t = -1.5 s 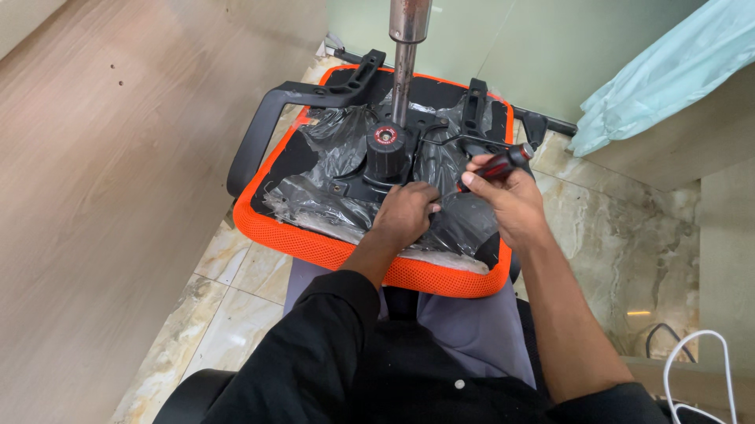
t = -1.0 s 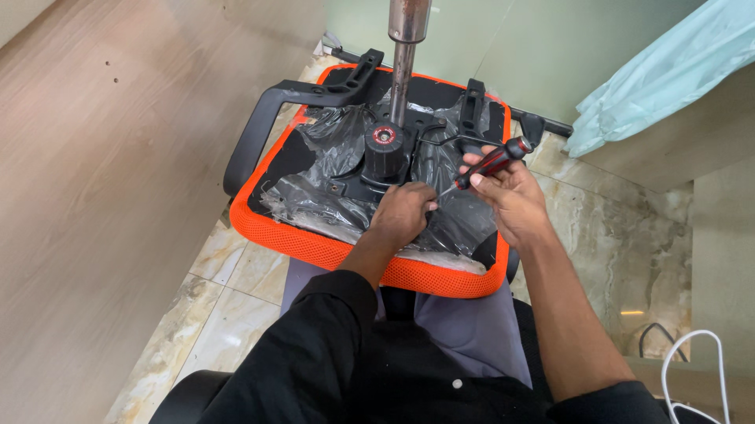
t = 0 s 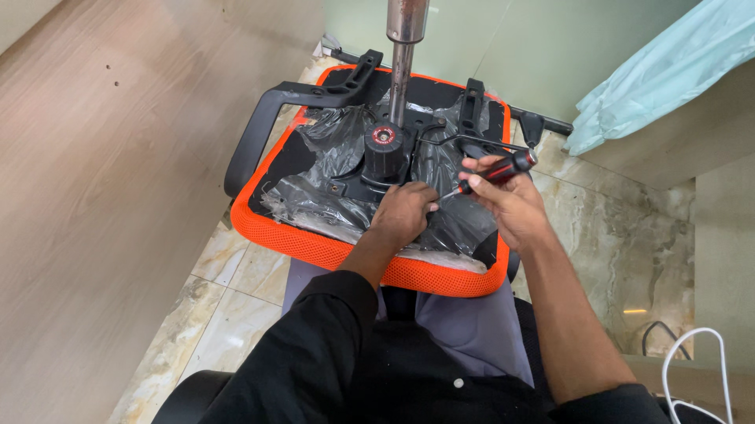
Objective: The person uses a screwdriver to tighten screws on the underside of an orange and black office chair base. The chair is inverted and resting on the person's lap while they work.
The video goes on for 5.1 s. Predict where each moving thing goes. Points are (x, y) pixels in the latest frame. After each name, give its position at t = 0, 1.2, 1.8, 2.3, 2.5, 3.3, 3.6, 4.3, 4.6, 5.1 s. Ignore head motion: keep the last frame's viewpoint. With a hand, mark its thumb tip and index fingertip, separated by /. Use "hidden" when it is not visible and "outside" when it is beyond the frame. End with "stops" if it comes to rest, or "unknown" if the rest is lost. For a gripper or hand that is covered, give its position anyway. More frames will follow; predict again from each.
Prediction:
right hand: (472, 180)/(481, 170) (469, 183)/(478, 165) (467, 180)/(477, 166) (465, 179)/(472, 169) (469, 179)/(477, 162) (457, 179)/(464, 173) (475, 179)/(480, 156) (470, 173)/(479, 156) (469, 180)/(477, 158) (461, 183)/(467, 175)

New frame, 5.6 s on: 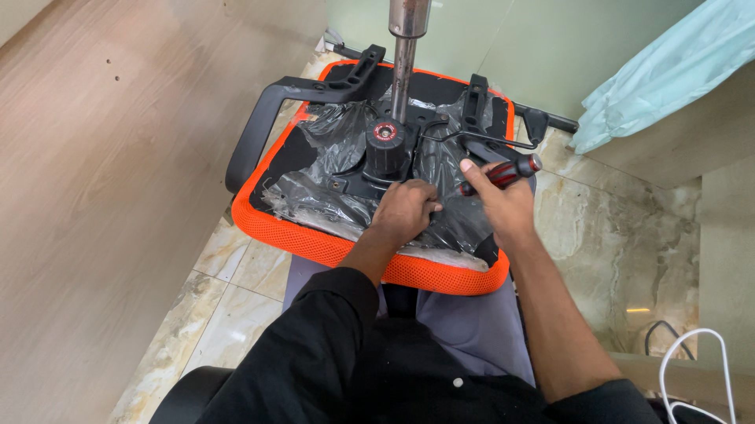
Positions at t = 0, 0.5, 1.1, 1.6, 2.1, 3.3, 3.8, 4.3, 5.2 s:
right hand: (462, 167)/(471, 175) (469, 168)/(474, 170) (462, 169)/(473, 178) (460, 171)/(472, 179) (463, 169)/(474, 179) (478, 166)/(502, 157) (479, 169)/(488, 171) (479, 171)/(489, 170) (474, 170)/(486, 163)

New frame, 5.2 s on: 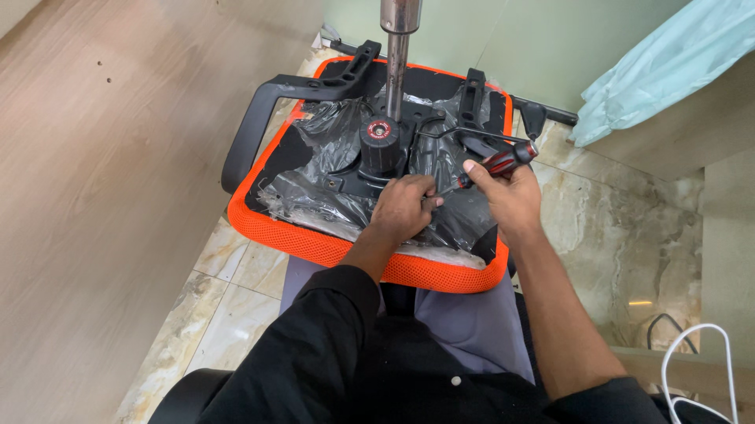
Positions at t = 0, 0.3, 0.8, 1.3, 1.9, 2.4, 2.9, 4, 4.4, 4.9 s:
right hand: (468, 167)/(481, 159) (474, 167)/(486, 149) (477, 169)/(485, 150) (478, 171)/(485, 159) (466, 166)/(477, 160) (470, 163)/(483, 160) (464, 174)/(472, 160) (469, 162)/(483, 155) (475, 163)/(487, 150) (481, 173)/(496, 153)

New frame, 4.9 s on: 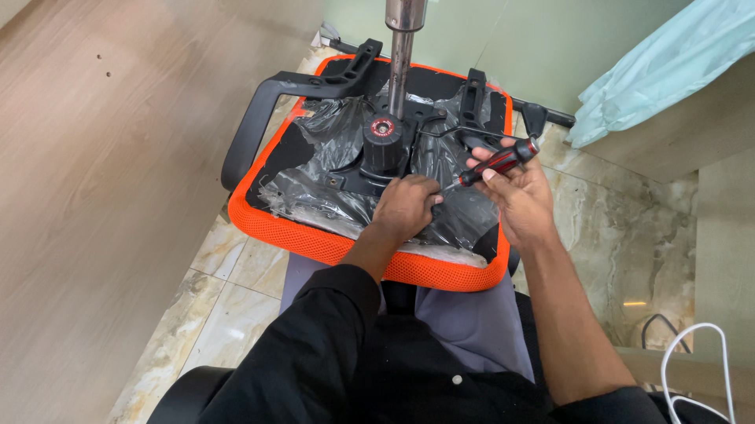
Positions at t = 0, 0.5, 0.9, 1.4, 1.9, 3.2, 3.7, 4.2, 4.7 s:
right hand: (486, 172)/(501, 152) (486, 174)/(497, 154) (472, 166)/(479, 172) (469, 166)/(481, 171) (472, 169)/(478, 164) (476, 165)/(484, 143) (471, 162)/(480, 150) (472, 165)/(481, 164) (477, 173)/(485, 169)

